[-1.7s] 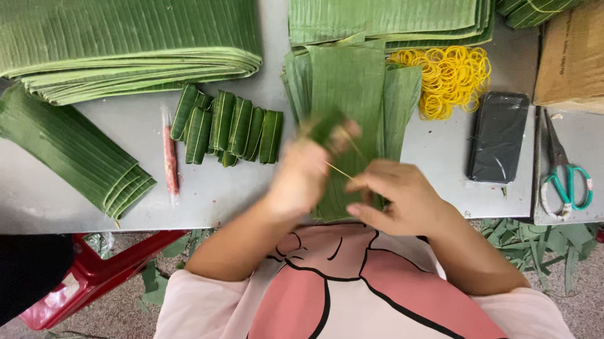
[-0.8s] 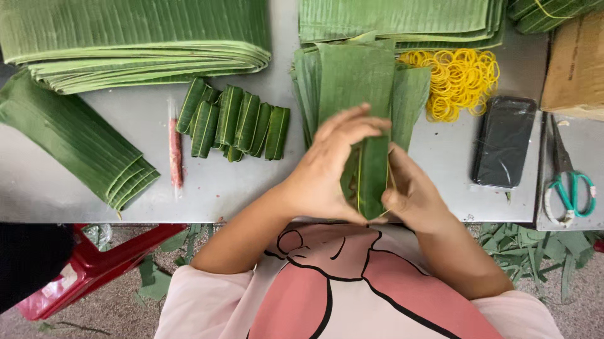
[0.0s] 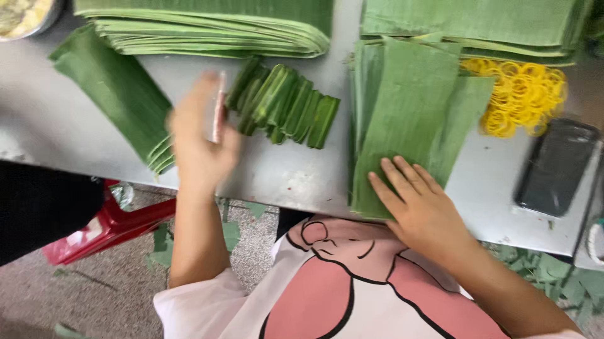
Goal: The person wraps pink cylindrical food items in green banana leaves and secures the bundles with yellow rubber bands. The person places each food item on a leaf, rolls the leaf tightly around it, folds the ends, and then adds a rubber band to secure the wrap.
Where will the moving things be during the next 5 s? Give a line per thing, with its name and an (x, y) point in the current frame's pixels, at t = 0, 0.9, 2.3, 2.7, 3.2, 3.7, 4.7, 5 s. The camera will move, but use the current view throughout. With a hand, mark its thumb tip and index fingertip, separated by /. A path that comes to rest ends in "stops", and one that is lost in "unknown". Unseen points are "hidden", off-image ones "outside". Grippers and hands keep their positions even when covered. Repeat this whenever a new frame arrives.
stack of narrow banana leaf strips: (118, 94) (112, 94) (409, 131) (422, 187) (487, 158) (547, 150) (536, 264) (508, 286)
teal-handled scissors: (597, 231) (597, 231) (597, 231) (597, 231) (597, 231) (591, 223) (577, 335) outside
left hand: (222, 117)/(210, 73) (117, 99)/(71, 91) (389, 163)/(388, 112) (380, 147)/(395, 135) (451, 148)/(473, 91) (507, 133)/(531, 94) (571, 269)/(565, 245) (566, 300)/(564, 283)
right hand: (387, 222)/(370, 170) (392, 212)/(385, 168) (393, 173)/(424, 131) (471, 212)/(460, 151) (451, 162)/(526, 76) (582, 254)/(602, 239) (508, 320)/(525, 327) (503, 328)/(519, 315)

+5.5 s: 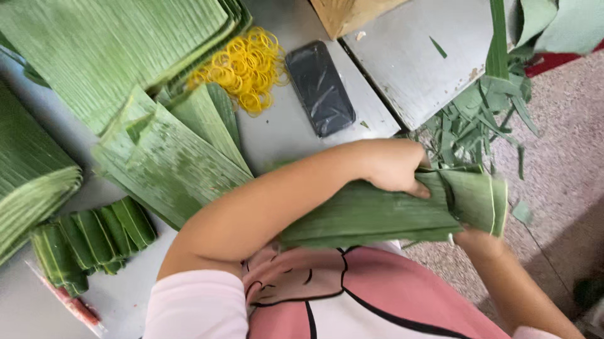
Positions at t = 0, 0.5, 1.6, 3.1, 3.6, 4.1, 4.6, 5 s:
stack of narrow banana leaf strips: (377, 212) (375, 216) (189, 164) (191, 193) stops
bunch of pale green banana leaf sheets: (118, 42) (118, 42) (118, 42) (98, 34) (116, 11) (118, 19) (121, 18) outside
left hand: (423, 199)/(425, 185) (409, 167)/(433, 144) (244, 232)/(228, 193) (21, 105)/(2, 98) (110, 40)/(101, 32) (67, 46)/(65, 49) (72, 39)/(41, 30) (149, 33)/(115, 19)
right hand: (430, 210)/(446, 179) (445, 203)/(446, 199) (338, 199)/(347, 185) (162, 64)/(136, 60) (166, 54)/(155, 39) (163, 66)/(150, 50) (167, 68)/(152, 51) (182, 70)/(167, 55)

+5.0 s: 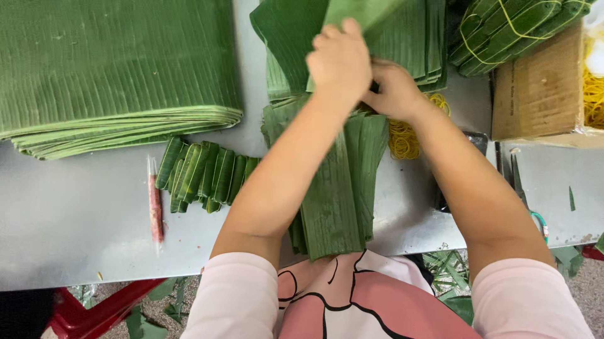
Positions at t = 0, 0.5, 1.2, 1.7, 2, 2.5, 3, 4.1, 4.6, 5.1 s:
bunch of pale green banana leaf sheets: (363, 24) (354, 23) (350, 23) (345, 35) (356, 37) (347, 78) (333, 88) (371, 79) (362, 88) hidden
left hand: (352, 55)/(339, 33) (288, 6)/outside (276, 50)/(277, 36) (285, 50)/(281, 34) (276, 18)/(278, 14) (313, 100)/(318, 94) (286, 88)/(299, 89) (286, 75)/(313, 54) (308, 70)/(318, 70) unknown
right hand: (357, 93)/(354, 76) (442, 2)/outside (453, 17)/outside (421, 21)/(433, 3) (458, 8)/(479, 1) (382, 106)/(377, 89) (370, 122)/(366, 122) (350, 150)/(348, 145) (401, 128)/(400, 112) (527, 158)/(516, 151)

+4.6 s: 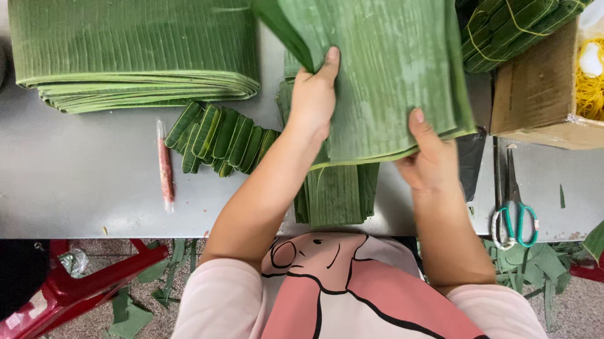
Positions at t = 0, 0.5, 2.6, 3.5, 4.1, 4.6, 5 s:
teal-handled scissors: (513, 200) (513, 200) (512, 189) (553, 242) (565, 284) (565, 290) outside
bunch of pale green banana leaf sheets: (387, 71) hidden (262, 20) (455, 155) (497, 214) (503, 236) (408, 133)
right hand: (420, 115)/(419, 100) (540, 152)/(529, 147) (504, 226)/(522, 215) (487, 268)/(452, 264) (504, 285)/(468, 264) (497, 298)/(467, 285) (519, 254)/(515, 258)

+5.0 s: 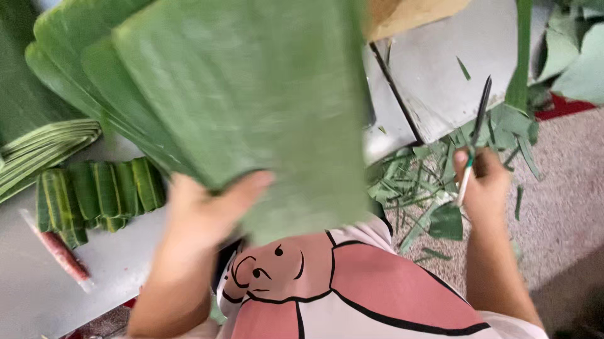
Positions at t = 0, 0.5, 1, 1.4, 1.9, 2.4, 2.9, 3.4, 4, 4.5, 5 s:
teal-handled scissors: (474, 146) (385, 87) (358, 108) stops
bunch of pale green banana leaf sheets: (255, 108) (208, 148) (203, 150) (198, 152) (194, 164) stops
bunch of dark green banana leaf sheets: (174, 12) (174, 12) (174, 12) (174, 12) (164, 8) outside (91, 69) (114, 100) outside (82, 97) outside
left hand: (264, 181)/(260, 158) (195, 174)/(133, 156) (192, 185)/(171, 160) (190, 179)/(180, 158) (277, 222)/(272, 166) (281, 224)/(264, 162) (80, 110)/(121, 74) (140, 105)/(156, 89) outside (138, 105)/(150, 88) outside
right hand: (456, 153)/(459, 157) (456, 91)/(470, 97) (475, 84)/(484, 86) (376, 67)/(384, 57) (231, 38)/outside outside (256, 79)/(251, 43) (252, 88)/(246, 90) (383, 158)/(382, 166) (255, 108)/(256, 87) (388, 86)/(381, 92)

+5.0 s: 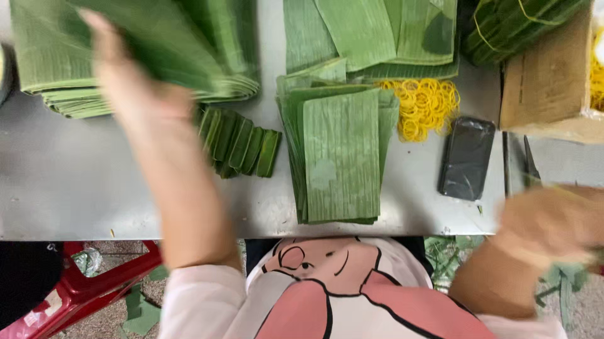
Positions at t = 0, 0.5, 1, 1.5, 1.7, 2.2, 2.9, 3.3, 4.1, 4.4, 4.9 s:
bunch of dark green banana leaf sheets: (151, 42) (108, 54) stops
dark green banana leaf piece: hidden hidden (177, 61) (213, 48) (252, 50) (335, 95) (384, 140) (327, 195) (385, 132) (336, 157) (336, 161)
pink sausage stick in clear plastic: (168, 171) (168, 171) (168, 171) (168, 171) (168, 171) (168, 171) (168, 171) (168, 171) (168, 171) (162, 156) (272, 178)
left hand: (100, 18)/(122, 12) (222, 97)/(208, 42) (206, 59)/(198, 53) (199, 17)/(178, 2) (259, 32)/(245, 6) (321, 108)/(333, 98) (349, 181)/(359, 172) (303, 161)/(332, 160) (247, 221)/(236, 225) (168, 163)/(151, 165) (265, 182)/(260, 168)
right hand: (518, 169)/(503, 170) (509, 187)/(490, 221) (481, 212)/(471, 215) (479, 227)/(482, 199) (461, 201)/(459, 176) (392, 170)/(371, 160) (370, 165)/(374, 117) (339, 243)/(316, 207) (390, 142)/(388, 129) (330, 183)/(315, 166) (336, 193)/(324, 163)

